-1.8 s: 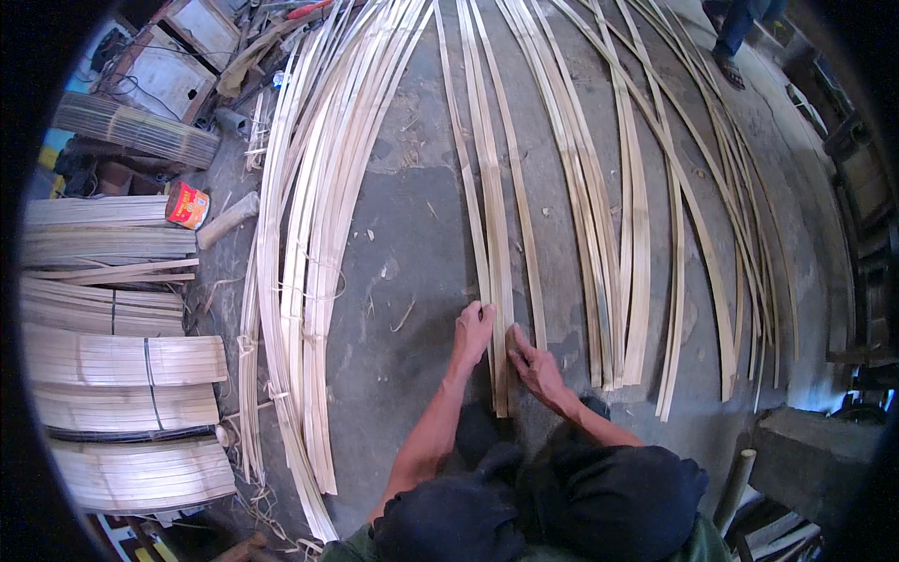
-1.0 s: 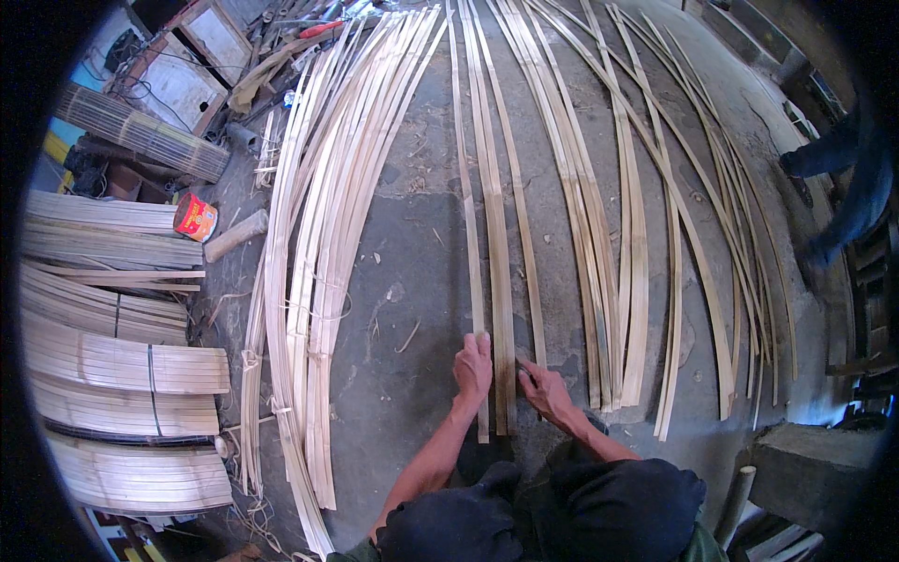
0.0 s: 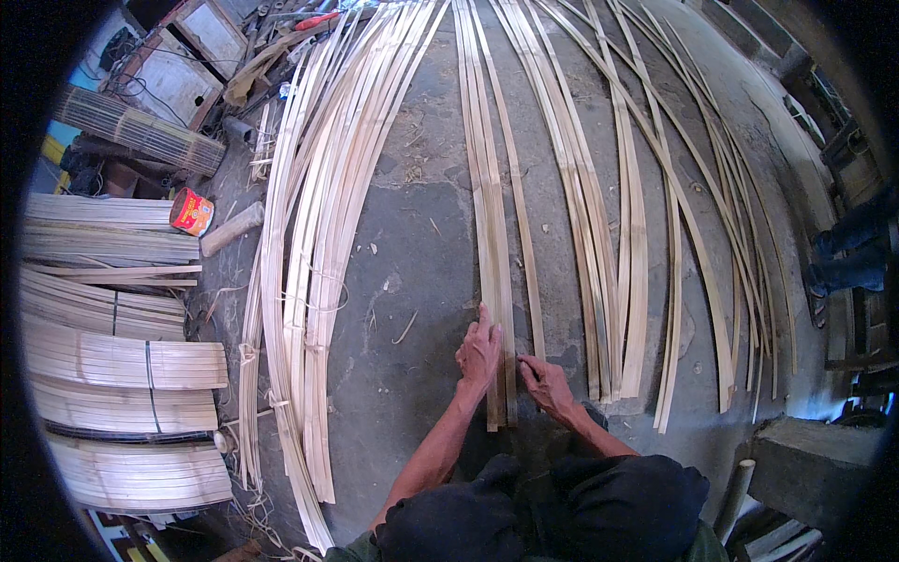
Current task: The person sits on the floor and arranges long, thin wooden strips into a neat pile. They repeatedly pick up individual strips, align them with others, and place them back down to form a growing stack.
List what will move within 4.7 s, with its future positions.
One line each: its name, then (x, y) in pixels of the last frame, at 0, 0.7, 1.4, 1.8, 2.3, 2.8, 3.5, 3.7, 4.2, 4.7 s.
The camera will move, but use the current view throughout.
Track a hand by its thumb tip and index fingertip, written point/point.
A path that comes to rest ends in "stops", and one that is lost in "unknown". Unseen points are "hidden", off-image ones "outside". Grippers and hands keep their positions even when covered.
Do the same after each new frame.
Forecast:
long thin bamboo strip: hidden hidden (577, 203) (575, 202) (540, 201) (541, 201) (540, 198) (541, 202) stops
left hand: (499, 329)/(481, 306) (496, 328)/(479, 306) (544, 347)/(528, 317) (543, 328)/(534, 298) (523, 323)/(519, 310) (494, 323)/(478, 302) (491, 320)/(476, 302) (503, 319)/(485, 299) (545, 323)/(525, 291) (550, 327)/(526, 294)
right hand: (524, 366)/(520, 358) (587, 343)/(602, 318) (583, 344)/(591, 316) (594, 336)/(606, 316) (545, 346)/(554, 327) (534, 355)/(544, 333) (538, 352)/(550, 332) (545, 339)/(556, 320) (555, 348)/(560, 327) (559, 347)/(564, 329)

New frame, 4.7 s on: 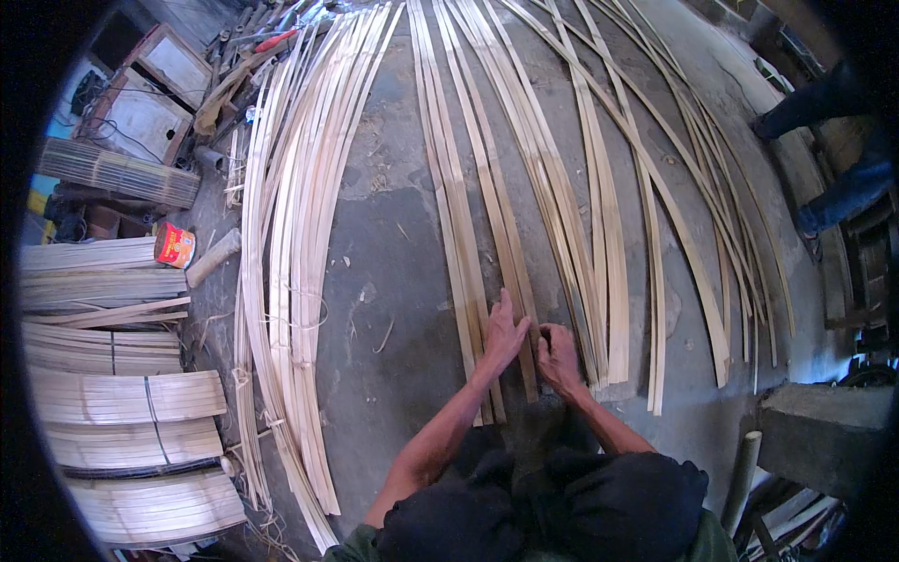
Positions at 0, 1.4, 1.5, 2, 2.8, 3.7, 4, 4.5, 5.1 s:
bamboo strip with greenish patch: hidden hidden hidden hidden (544, 200) (521, 194) (509, 195) (506, 196) (520, 196)
left hand: (528, 319)/(500, 289) (514, 290)/(525, 298) (513, 291)/(522, 299) (517, 310)/(492, 283) (518, 315)/(503, 287) (534, 320)/(519, 288) (533, 319)/(520, 287) stops
right hand: (540, 338)/(543, 320) (520, 345)/(525, 319) (519, 346)/(524, 320) (540, 348)/(544, 324) (552, 339)/(556, 315) (553, 330)/(560, 309) (543, 333)/(549, 312) (540, 326)/(544, 306) (547, 325)/(550, 300)

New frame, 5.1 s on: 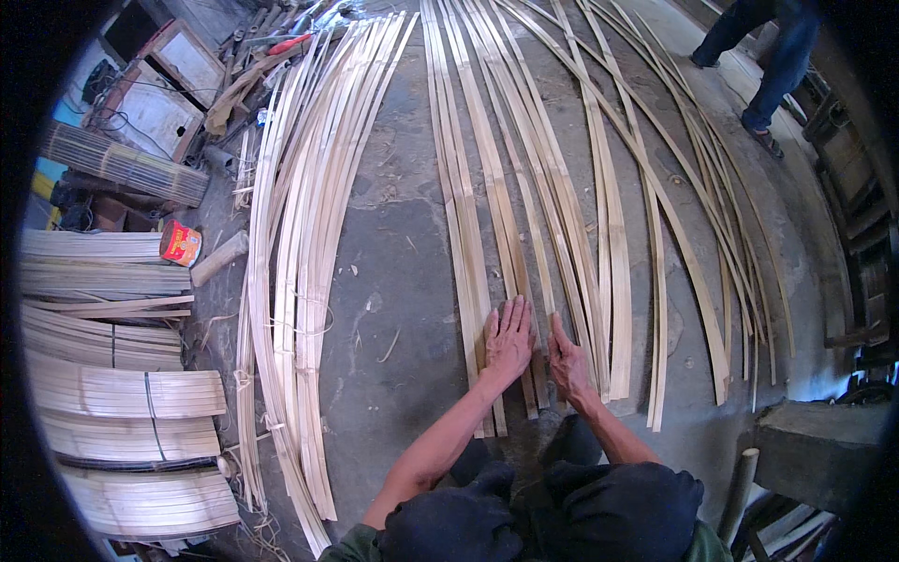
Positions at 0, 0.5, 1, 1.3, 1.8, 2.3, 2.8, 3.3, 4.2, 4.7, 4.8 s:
long thin bamboo strip: (452, 215) (452, 215) (452, 215) (452, 215) (434, 214) (440, 220) (445, 225) (444, 230) stops
bamboo strip with greenish patch: (530, 211) (517, 209) (496, 211) (494, 211) (473, 213) (469, 220) (470, 225) (477, 235) stops
left hand: (532, 333)/(525, 302) (529, 334)/(523, 302) (486, 320)/(468, 295) (475, 319)/(450, 297) (450, 293)/(448, 298) (465, 306)/(452, 305) (469, 305)/(455, 300) (467, 314)/(448, 295) (458, 315)/(442, 294) stops
right hand: (551, 340)/(556, 316) (545, 351)/(551, 324) (509, 354)/(513, 328) (513, 359)/(520, 331) (480, 354)/(487, 327) (476, 378)/(480, 348) (479, 375)/(481, 345) (504, 365)/(503, 349) (581, 349)/(583, 325) stops

